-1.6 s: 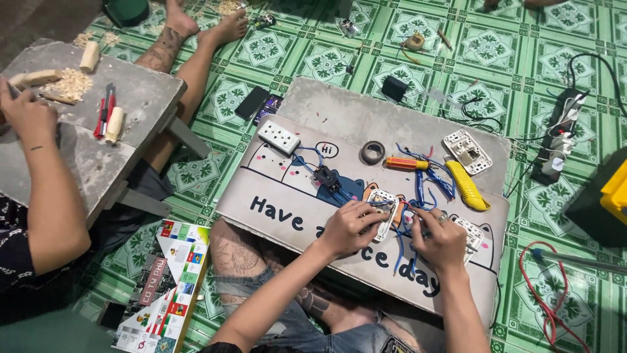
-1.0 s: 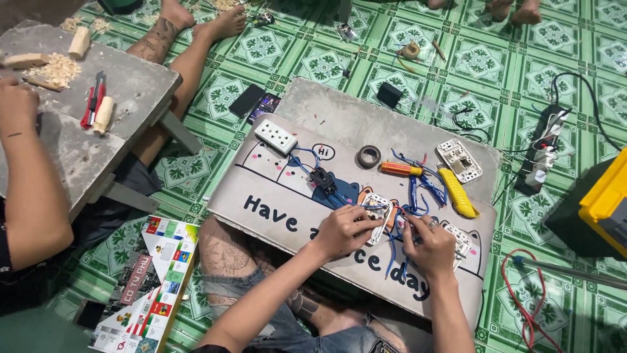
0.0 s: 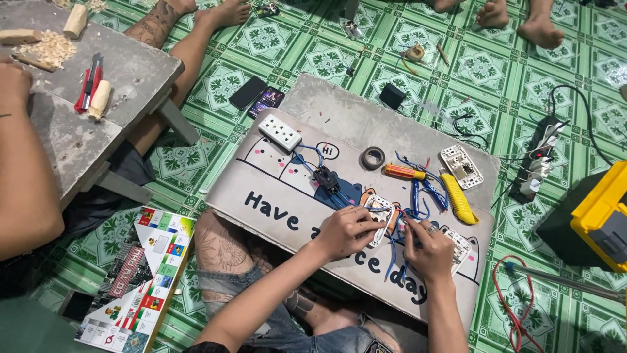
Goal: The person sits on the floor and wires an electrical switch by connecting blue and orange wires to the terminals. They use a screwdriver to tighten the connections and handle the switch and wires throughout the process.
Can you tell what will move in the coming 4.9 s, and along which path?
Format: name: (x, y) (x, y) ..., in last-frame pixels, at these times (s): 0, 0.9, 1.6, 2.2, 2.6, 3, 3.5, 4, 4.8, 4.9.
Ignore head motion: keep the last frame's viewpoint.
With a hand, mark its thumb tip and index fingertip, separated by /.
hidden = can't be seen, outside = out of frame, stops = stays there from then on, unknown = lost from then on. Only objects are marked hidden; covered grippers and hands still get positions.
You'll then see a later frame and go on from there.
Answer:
thin grey screwdriver: (406, 220) (391, 241) (388, 237) (386, 237) (351, 242) (302, 248) (203, 261) (374, 216) (396, 244) (396, 243)
right hand: (408, 228)/(406, 226) (394, 246)/(393, 242) (394, 239)/(388, 237) (391, 239)/(387, 237) (397, 247)/(388, 234) (388, 235)/(359, 215) (264, 245)/(216, 245) (389, 230)/(382, 220) (404, 248)/(403, 245) (403, 247)/(401, 244)

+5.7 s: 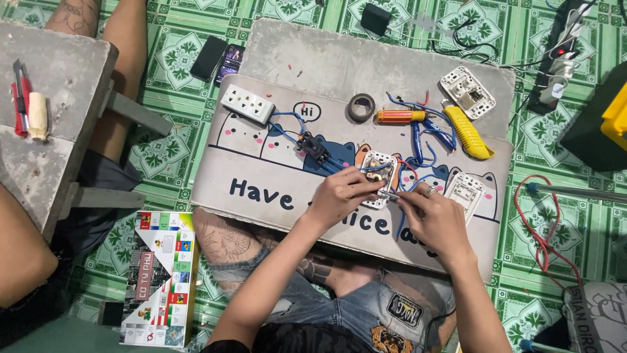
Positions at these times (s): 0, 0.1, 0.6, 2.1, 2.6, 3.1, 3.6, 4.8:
thin grey screwdriver: (391, 195) (391, 194) (394, 194) (387, 195) (389, 192) hidden hidden (419, 200)
right hand: (399, 199)/(398, 197) (400, 198)/(399, 195) (396, 199)/(391, 195) (392, 194)/(386, 206) (388, 197)/(386, 213) (392, 201)/(400, 195) (399, 198)/(400, 198) (433, 214)/(432, 213)

